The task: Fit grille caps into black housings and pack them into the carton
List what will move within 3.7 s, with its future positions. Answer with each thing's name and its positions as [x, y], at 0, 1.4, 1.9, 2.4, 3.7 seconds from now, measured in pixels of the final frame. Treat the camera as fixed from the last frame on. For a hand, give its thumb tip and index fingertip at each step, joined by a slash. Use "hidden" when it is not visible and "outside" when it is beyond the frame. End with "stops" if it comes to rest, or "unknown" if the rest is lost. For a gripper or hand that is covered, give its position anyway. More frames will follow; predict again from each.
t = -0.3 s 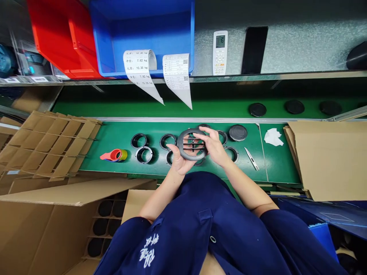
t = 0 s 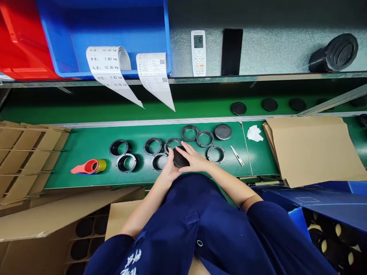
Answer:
round black grille cap: [181, 157] [184, 130] stops
round black grille cap: [239, 108] [239, 108] [222, 102] [171, 140] [183, 158]
left hand: [170, 146]/[185, 147] [172, 148]/[175, 144] [180, 142]/[182, 140] [156, 134]/[169, 127] [177, 149]/[185, 149]
right hand: [178, 171]/[175, 149] [192, 111]/[195, 106] [223, 103]/[226, 106] [190, 133]/[188, 135] [183, 173]/[179, 154]

